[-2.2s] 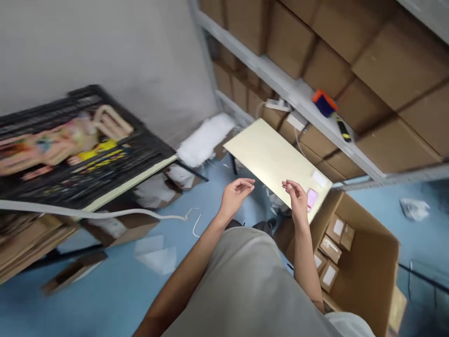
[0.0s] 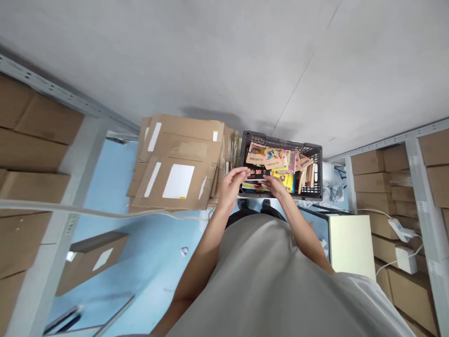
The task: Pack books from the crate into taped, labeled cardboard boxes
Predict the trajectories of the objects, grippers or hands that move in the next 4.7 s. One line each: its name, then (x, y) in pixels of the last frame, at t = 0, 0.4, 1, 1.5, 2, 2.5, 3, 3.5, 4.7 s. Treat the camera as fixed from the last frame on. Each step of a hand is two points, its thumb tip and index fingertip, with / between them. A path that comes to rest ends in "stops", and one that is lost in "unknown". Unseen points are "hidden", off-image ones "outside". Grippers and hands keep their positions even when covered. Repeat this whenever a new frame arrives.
black crossword book: (257, 174) (295, 188) (364, 269) (393, 296) (415, 298) (430, 281) (435, 294) (437, 315) (438, 299)
left hand: (247, 171)/(247, 170) (288, 176)/(288, 171) (343, 252)/(340, 250) (383, 282)/(365, 269) (401, 282)/(384, 272) (416, 280)/(400, 267) (418, 276)/(399, 266) (428, 299)/(403, 289) (423, 285)/(406, 277)
right hand: (261, 176)/(265, 176) (296, 201)/(300, 205) (372, 267)/(358, 260) (381, 302)/(375, 289) (406, 309)/(398, 301) (409, 278)/(402, 276) (430, 301)/(412, 291) (426, 315)/(407, 300) (428, 301)/(410, 292)

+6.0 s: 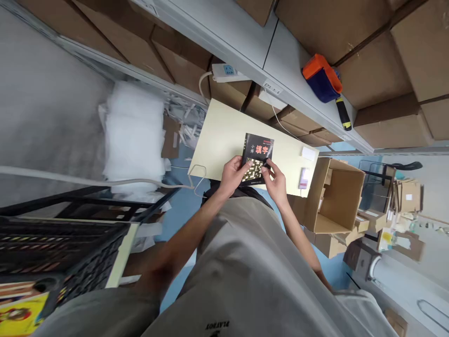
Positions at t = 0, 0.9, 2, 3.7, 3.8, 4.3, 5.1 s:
black crossword book: (257, 157) (272, 161) (277, 167) (286, 157) (280, 165) (249, 151) (226, 131)
left hand: (256, 162)/(249, 162) (268, 162)/(261, 165) (268, 166)/(260, 162) (294, 177)/(299, 171) (295, 180)/(300, 175) (241, 153)/(243, 150) (200, 135)/(202, 136)
right hand: (263, 166)/(266, 159) (284, 163)/(280, 158) (284, 173)/(279, 168) (273, 161)/(267, 158) (266, 164)/(262, 161) (250, 158)/(250, 160) (239, 141)/(238, 141)

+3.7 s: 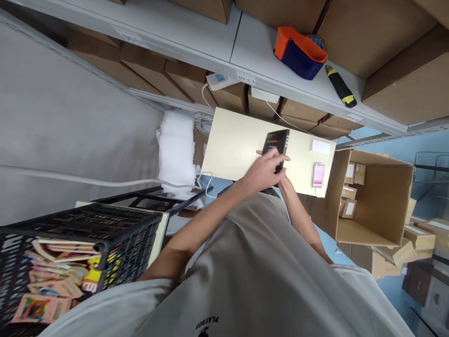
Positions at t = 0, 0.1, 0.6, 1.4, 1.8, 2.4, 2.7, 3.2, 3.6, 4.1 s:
black crossword book: (276, 148) (272, 158) (240, 146) (229, 132) stops
white foam wrapping sheet: hidden hidden hidden hidden hidden hidden hidden hidden (165, 168) (164, 155)
left hand: (283, 169)/(290, 162) (290, 173)/(296, 167) (229, 149)/(232, 145) (205, 138)/(208, 140) (183, 165)/(182, 161) (178, 179)/(175, 180) (182, 179)/(179, 184) (182, 180)/(182, 181) (169, 173)/(173, 171) (155, 158)/(165, 157)
right hand: (263, 154)/(260, 152) (256, 158)/(255, 156) (244, 154)/(245, 156) (237, 139)/(238, 140) (194, 145)/(200, 148) (173, 164)/(176, 164) (179, 169)/(180, 169) (184, 171)/(186, 171) (169, 171)/(168, 170) (163, 155)/(170, 157)

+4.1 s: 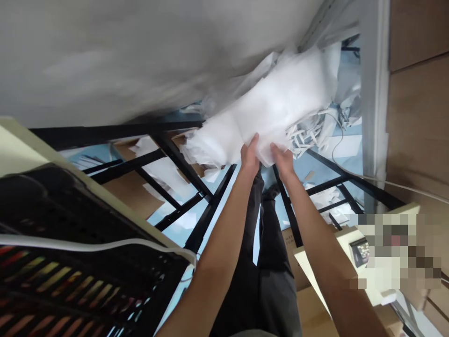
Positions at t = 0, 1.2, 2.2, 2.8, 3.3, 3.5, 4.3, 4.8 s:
black crossword book: (382, 246) (382, 246) (382, 246) (382, 246) (382, 246) (382, 246) (378, 240) (399, 267)
white foam wrapping sheet: (267, 136) (395, 334) (384, 313) (387, 301) (356, 267) (364, 277) (368, 282) (368, 282)
left hand: (255, 130)/(259, 132) outside/(384, 313) (382, 310)/(375, 284) (385, 293)/(366, 266) (366, 266)/(371, 253) (368, 288)/(372, 266) (369, 246)/(374, 231) (417, 289)/(393, 278)
right hand: (270, 141)/(268, 143) outside/(383, 319) (380, 318)/(387, 310) (380, 309)/(397, 302) (351, 276)/(359, 269) (352, 275)/(360, 267) (364, 251)/(372, 241) (380, 267)/(378, 250)

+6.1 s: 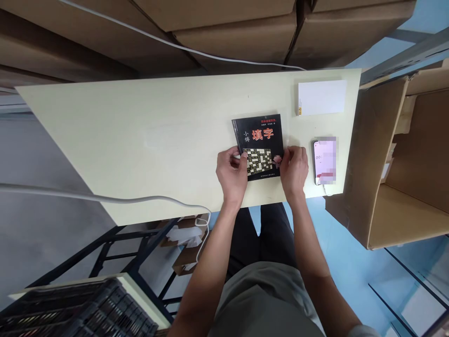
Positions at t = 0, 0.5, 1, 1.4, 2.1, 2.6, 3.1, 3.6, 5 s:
black crossword book: (260, 147) (237, 146) (214, 154) (218, 153) (219, 152) (161, 168) (156, 164) (147, 167) (50, 141)
white foam wrapping sheet: (216, 150) (207, 150) (190, 157) (194, 157) (202, 154) (171, 167) (149, 165) (134, 169) (50, 141)
left hand: (244, 154)/(240, 150) (232, 169)/(240, 163) (184, 159)/(192, 162) (187, 160)/(193, 158) (188, 163)/(194, 162) (167, 171)/(163, 165) (109, 178)/(127, 170) (117, 176)/(125, 167) outside
right hand: (288, 151)/(285, 153) (244, 174)/(236, 167) (233, 161)/(232, 152) (234, 158)/(235, 152) (232, 159)/(237, 151) (143, 183)/(155, 172) (130, 176)/(139, 164) (124, 165)/(156, 170) outside

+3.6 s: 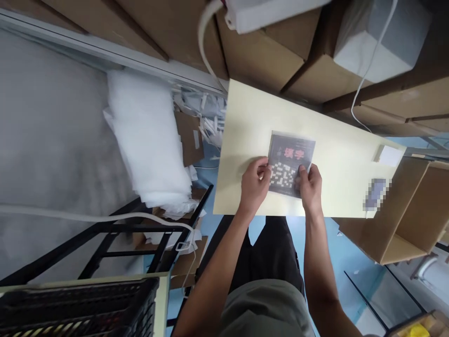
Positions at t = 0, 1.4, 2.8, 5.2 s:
black crossword book: (290, 165) (266, 130) stops
white foam wrapping sheet: (290, 165) (266, 130) stops
folding cardboard box with white label: hidden hidden outside (419, 264)
left hand: (267, 165)/(269, 160) outside outside (320, 215)/(328, 210)
right hand: (300, 162)/(299, 169) (228, 309)/(215, 275) outside (377, 229)/(366, 217)

